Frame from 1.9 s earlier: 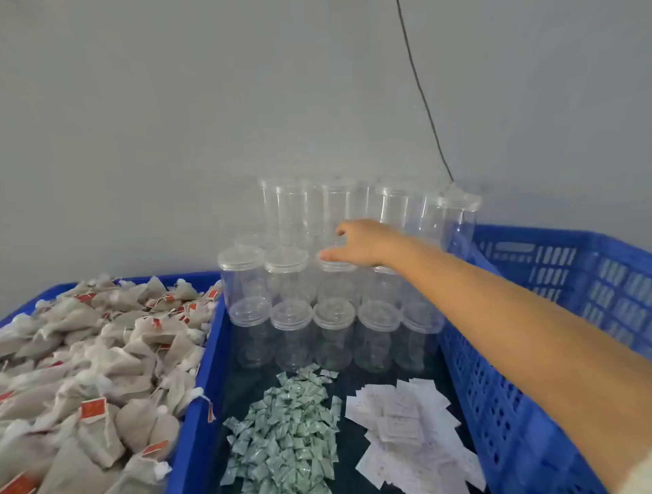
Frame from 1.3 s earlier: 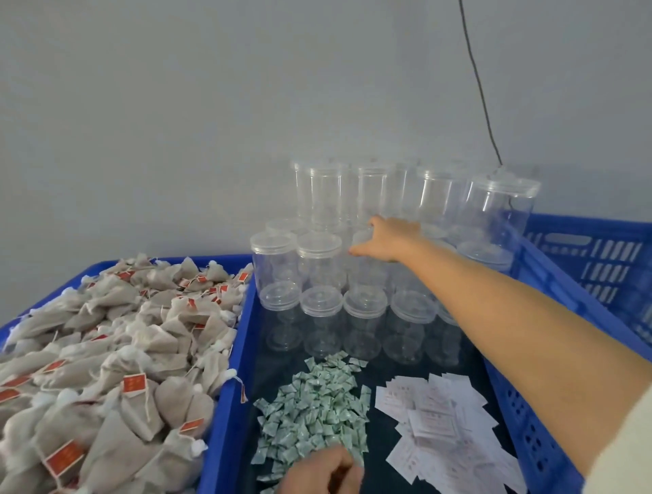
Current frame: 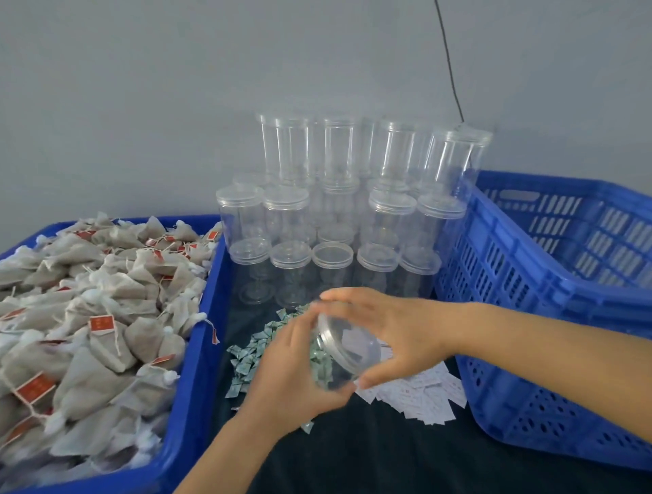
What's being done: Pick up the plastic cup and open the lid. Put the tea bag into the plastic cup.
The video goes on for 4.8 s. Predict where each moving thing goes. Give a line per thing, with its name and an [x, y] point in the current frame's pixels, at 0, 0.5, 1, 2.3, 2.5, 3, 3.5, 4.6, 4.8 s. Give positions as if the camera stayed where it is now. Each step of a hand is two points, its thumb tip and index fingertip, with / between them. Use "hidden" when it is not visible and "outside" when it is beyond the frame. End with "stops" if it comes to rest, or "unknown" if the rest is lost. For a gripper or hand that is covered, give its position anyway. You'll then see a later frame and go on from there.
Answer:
clear plastic jar: [330, 358] [324, 375] [320, 388] [246, 326] [172, 322] [99, 353] [121, 341] [171, 332] [163, 334]
clear round jar lid: [348, 344] [350, 369] [357, 369] [324, 324] stops
white tea bag with red tag: hidden hidden hidden hidden hidden hidden [86, 218] [171, 350] [138, 339]
left hand: [359, 383]/[332, 308] [341, 415]/[323, 343] [345, 423]/[331, 341] [298, 344]/[230, 288] [225, 342]/[150, 269] [153, 368]/[60, 298] [163, 355]/[87, 296] [213, 345]/[134, 281] [206, 347]/[134, 291]
right hand: [352, 383]/[310, 304] [323, 384]/[326, 320] [366, 401]/[316, 356] [276, 286]/[281, 272] [169, 290]/[178, 282] [116, 288]/[131, 301] [103, 178]/[98, 184] [166, 342]/[172, 349] [110, 298]/[96, 315]

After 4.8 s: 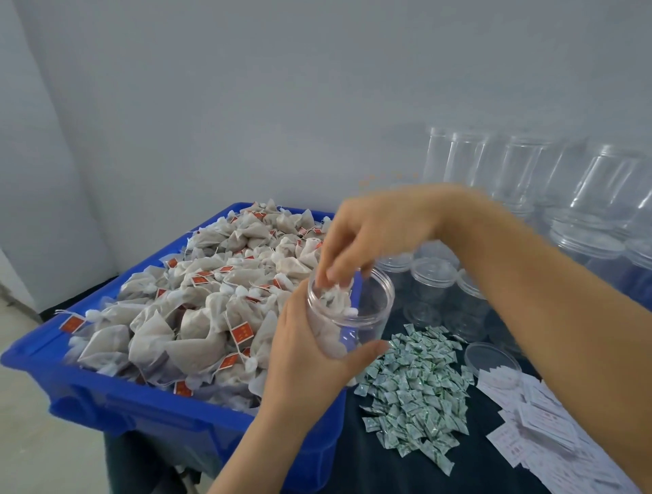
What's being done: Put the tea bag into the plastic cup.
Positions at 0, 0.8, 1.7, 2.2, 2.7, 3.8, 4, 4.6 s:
clear plastic jar: [347, 322] [323, 324] [320, 324] [331, 320] [349, 323] [338, 325] [333, 326] [328, 322]
white tea bag with red tag: [332, 321] [318, 357] [319, 358] [329, 352] hidden hidden hidden hidden
white tea bag with red tag: hidden [291, 257] [306, 244] [328, 253] [339, 337] hidden hidden hidden
white tea bag with red tag: hidden hidden hidden hidden hidden [308, 261] [306, 264] [317, 228]
left hand: [395, 349]/[328, 277] [368, 353]/[314, 283] [367, 349]/[307, 283] [377, 341]/[315, 279] [396, 349]/[319, 271] [389, 371]/[324, 283] [381, 364]/[322, 283] [377, 357]/[313, 278]
right hand: [324, 280]/[318, 292] [289, 270]/[286, 269] [299, 242]/[303, 238] [322, 247]/[327, 238] [340, 302]/[332, 318] [314, 245]/[304, 237] [307, 268]/[305, 259] [311, 223]/[315, 220]

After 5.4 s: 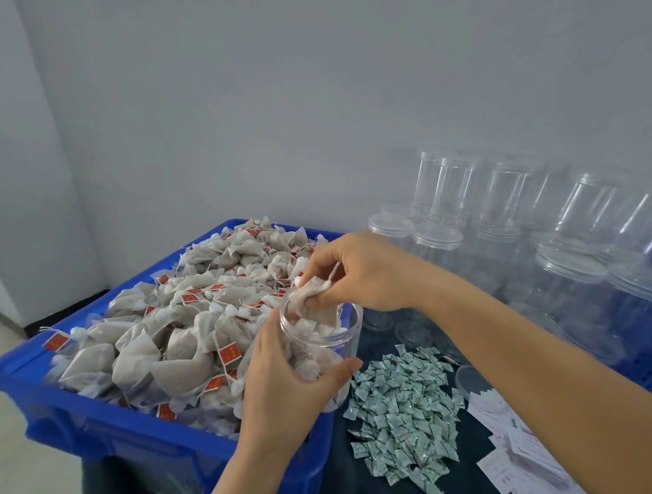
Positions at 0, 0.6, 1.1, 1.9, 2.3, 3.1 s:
clear plastic jar: [320, 349] [319, 355] [336, 350] [334, 352] [318, 348] [304, 354]
white tea bag with red tag: [313, 305] [302, 340] [325, 361] [324, 366] [309, 366] [296, 373]
left hand: [364, 370]/[301, 303] [360, 367]/[301, 300] [377, 377]/[305, 297] [373, 377]/[308, 299] [361, 378]/[302, 302] [347, 387]/[293, 311]
right hand: [301, 305]/[296, 290] [298, 326]/[279, 322] [311, 351]/[322, 359] [315, 339]/[320, 347] [299, 259]/[292, 262] [287, 307]/[296, 312]

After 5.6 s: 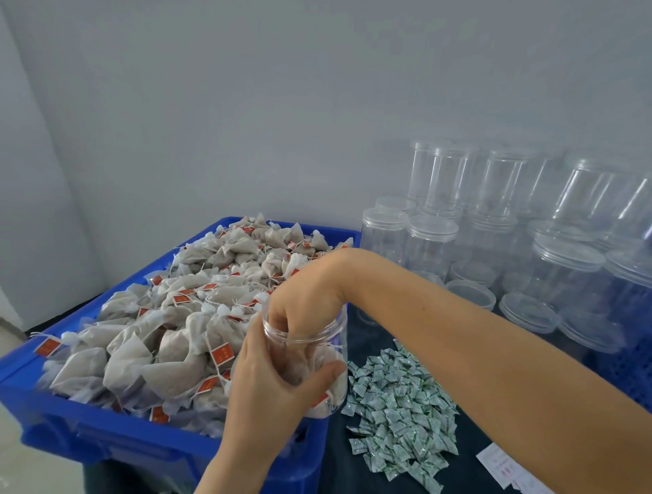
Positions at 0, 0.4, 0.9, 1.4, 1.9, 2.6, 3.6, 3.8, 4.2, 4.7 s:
white tea bag with red tag: hidden hidden hidden hidden [313, 322] [319, 240] [303, 345] [301, 341] [305, 350] [306, 337]
left hand: [343, 371]/[287, 302] [343, 375]/[289, 302] [348, 376]/[290, 299] [347, 375]/[292, 302] [348, 377]/[289, 302] [350, 378]/[293, 307] [342, 374]/[291, 314] [344, 374]/[291, 319] [347, 374]/[294, 317] [348, 375]/[296, 305]
right hand: [289, 343]/[291, 357] [297, 274]/[290, 268] [307, 319]/[312, 317] [310, 324]/[315, 316] [319, 325]/[318, 321] [301, 240]/[301, 232] [279, 319]/[284, 323] [282, 328]/[276, 325] [294, 327]/[275, 340] [306, 305]/[298, 309]

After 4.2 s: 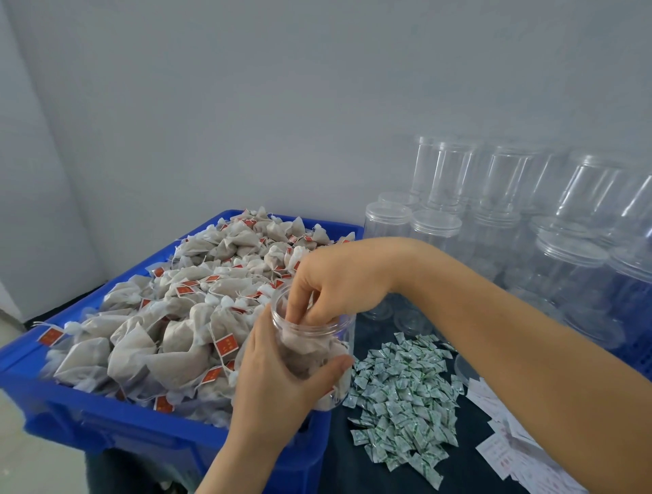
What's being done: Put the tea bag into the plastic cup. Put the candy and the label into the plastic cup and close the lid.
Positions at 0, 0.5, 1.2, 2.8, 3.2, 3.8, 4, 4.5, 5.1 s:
clear plastic jar: [314, 346] [314, 346] [319, 347] hidden hidden hidden [420, 390] [424, 389] [425, 387]
white tea bag with red tag: [310, 341] [310, 328] [318, 355] hidden hidden hidden [418, 381] stops
small green candy packet: hidden hidden hidden hidden hidden hidden [447, 327] [457, 349] hidden
left hand: [352, 365]/[299, 308] [353, 366]/[301, 296] [357, 368]/[299, 289] unknown
right hand: [299, 318]/[280, 330] [311, 297]/[302, 301] [296, 335]/[293, 339] unknown

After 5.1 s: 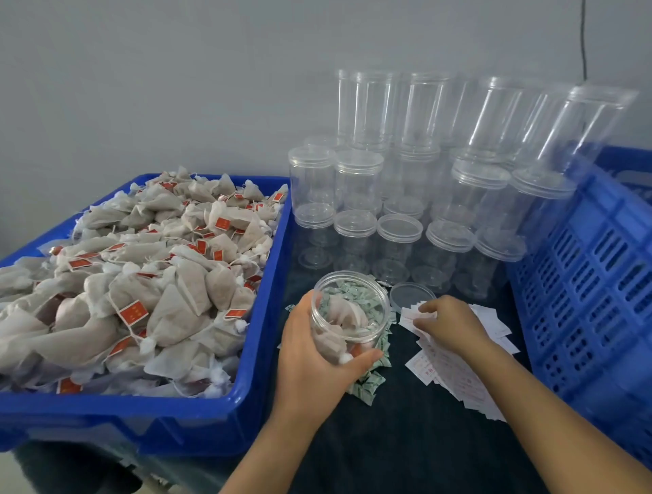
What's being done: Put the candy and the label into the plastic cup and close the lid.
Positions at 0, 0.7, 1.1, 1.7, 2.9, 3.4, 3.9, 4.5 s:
clear plastic jar: [347, 319] [355, 323] [357, 323] [368, 329] [372, 334] [370, 337] [385, 337] [396, 344]
white tea bag with red tag: [344, 313] [351, 317] [353, 316] [364, 323] [369, 329] [368, 330] [380, 330] hidden
white paper label: hidden hidden hidden hidden hidden [440, 336] [466, 281] [404, 327]
left hand: [379, 357]/[325, 291] [385, 363]/[337, 295] [386, 363]/[339, 295] [397, 373]/[351, 298] [403, 378]/[358, 306] [400, 380]/[358, 309] [414, 381]/[372, 310] [431, 391]/[384, 304]
right hand: [415, 321]/[419, 309] [419, 315]/[416, 308] [430, 346]/[435, 330] [433, 343]/[435, 336] [448, 330]/[457, 348] [445, 340]/[444, 332] [476, 277]/[474, 267] [398, 317]/[387, 295]

